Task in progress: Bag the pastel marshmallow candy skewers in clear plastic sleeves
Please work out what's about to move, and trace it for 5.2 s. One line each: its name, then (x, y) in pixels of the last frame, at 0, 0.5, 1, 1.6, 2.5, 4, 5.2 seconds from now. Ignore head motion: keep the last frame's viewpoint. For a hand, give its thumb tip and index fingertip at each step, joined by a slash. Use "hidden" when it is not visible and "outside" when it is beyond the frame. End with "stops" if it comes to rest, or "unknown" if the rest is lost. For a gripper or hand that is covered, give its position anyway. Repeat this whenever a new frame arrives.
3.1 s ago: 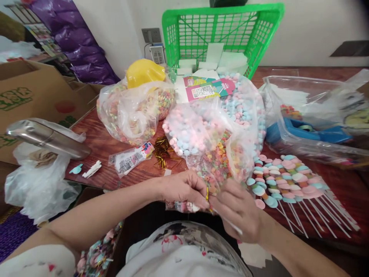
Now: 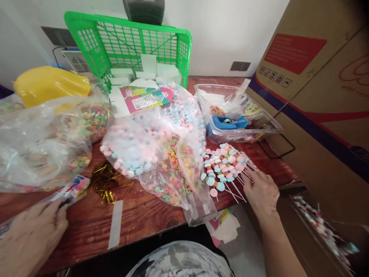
pink and white marshmallow skewer: hidden hidden (170, 205) (174, 206) (147, 217) (156, 229) (157, 224)
clear printed plastic sleeve: hidden (51, 208) (85, 223) (118, 223) (119, 227) (149, 231) (155, 225)

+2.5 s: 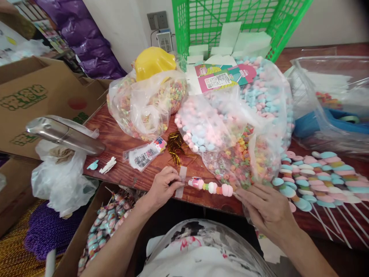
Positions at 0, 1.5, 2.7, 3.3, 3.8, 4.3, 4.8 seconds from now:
pink and white marshmallow skewer: (212, 187) (224, 202) (221, 198) (220, 202) (231, 202) (212, 166) (209, 179)
clear printed plastic sleeve: (186, 182) (212, 199) (216, 197) (220, 202) (231, 202) (212, 166) (209, 179)
left hand: (184, 182)/(182, 185) (228, 218)/(214, 205) (228, 212)/(220, 200) (223, 202)/(219, 201) (243, 196)/(233, 195) (215, 160)/(209, 163) (213, 172)/(218, 184)
right hand: (245, 196)/(236, 192) (271, 223)/(253, 213) (266, 208)/(253, 213) (252, 213)/(244, 218) (251, 191)/(244, 194) (244, 170)/(245, 150) (221, 171)/(215, 168)

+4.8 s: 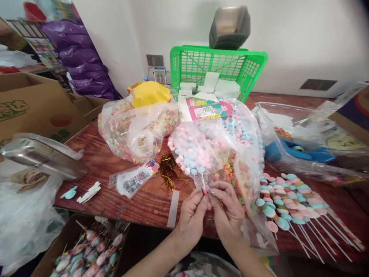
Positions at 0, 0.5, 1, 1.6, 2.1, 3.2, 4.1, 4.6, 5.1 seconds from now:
pink and white marshmallow skewer: (205, 202) (201, 225) hidden hidden (164, 241) (161, 226) (201, 224) (205, 222) (210, 226)
clear printed plastic sleeve: (205, 202) (201, 225) hidden hidden (164, 241) (161, 226) (201, 224) (205, 222) (210, 226)
gold twist tie: hidden hidden hidden hidden hidden hidden (215, 217) (215, 227) (212, 203)
left hand: (208, 196)/(212, 207) (217, 198)/(211, 214) (214, 228)/(213, 232) (191, 250)/(190, 265) (174, 225)/(174, 238) (166, 203)/(168, 207) (209, 201)/(208, 205) (214, 201)/(212, 203) (217, 216)/(219, 224)
right hand: (215, 194)/(209, 192) (232, 197)/(221, 192) (224, 218)/(223, 233) (199, 238)/(202, 256) (190, 180)/(189, 185) (189, 182)/(186, 187) (222, 220)/(223, 228) (234, 233)/(232, 244) (223, 215)/(213, 208)

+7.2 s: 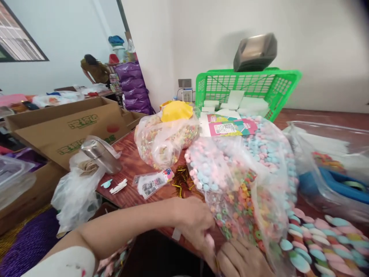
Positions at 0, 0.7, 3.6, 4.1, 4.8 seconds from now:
pink and white marshmallow skewer: (209, 245) (204, 239) hidden hidden hidden
clear printed plastic sleeve: (209, 245) (204, 239) hidden hidden hidden
gold twist tie: (217, 263) (211, 219) hidden hidden hidden
blue and pink marshmallow skewer: hidden hidden hidden (244, 262) (259, 242)
clear printed plastic sleeve: hidden hidden (160, 176) (199, 220) (199, 217)
left hand: (215, 255)/(209, 242) (210, 234)/(209, 191) (160, 179)/(160, 181) (198, 221)/(200, 225) (197, 218)/(192, 222)
right hand: (230, 244)/(222, 248) (212, 219)/(214, 232) unknown

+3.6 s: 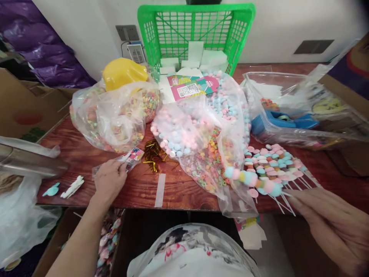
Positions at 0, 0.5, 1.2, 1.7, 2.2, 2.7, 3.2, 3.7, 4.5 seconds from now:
blue and pink marshmallow skewer: hidden (213, 203) (223, 184) (206, 191) (208, 201) (206, 199) (210, 204) (211, 198) (205, 200)
clear printed plastic sleeve: (124, 162) (175, 186) (174, 184) (181, 189) (188, 198) (190, 198) (196, 203) stops
left hand: (124, 165)/(125, 166) (174, 188)/(177, 190) (172, 185)/(168, 191) (178, 190)/(174, 195) (183, 196)/(185, 201) (193, 201)/(195, 197) (210, 217)/(200, 209) (210, 218)/(201, 209) (209, 205)/(201, 202)

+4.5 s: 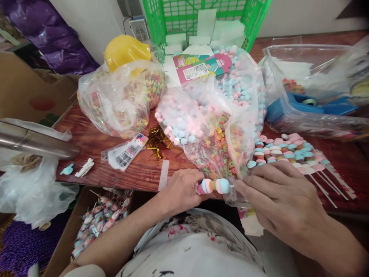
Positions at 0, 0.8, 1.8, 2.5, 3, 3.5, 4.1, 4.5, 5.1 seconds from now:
blue and pink marshmallow skewer: (206, 187) (204, 191) (190, 172) (199, 189) (189, 192) (175, 194) (159, 196) (149, 197) (140, 195)
clear printed plastic sleeve: (199, 189) (202, 191) (190, 172) (199, 189) (189, 192) (175, 194) (159, 196) (149, 197) (140, 195)
left hand: (211, 192)/(202, 189) (211, 195)/(207, 194) (198, 164)/(196, 163) (208, 170)/(210, 177) (206, 169)/(205, 184) (196, 180)/(196, 189) (200, 192)/(197, 202) (160, 178)/(162, 187) (146, 176)/(150, 179)
right hand: (250, 188)/(236, 189) (213, 192)/(211, 197) (201, 167)/(197, 162) (210, 168)/(207, 169) (212, 172)/(199, 172) (202, 175)/(203, 183) (211, 187)/(205, 192) (186, 160)/(180, 159) (183, 158)/(183, 163)

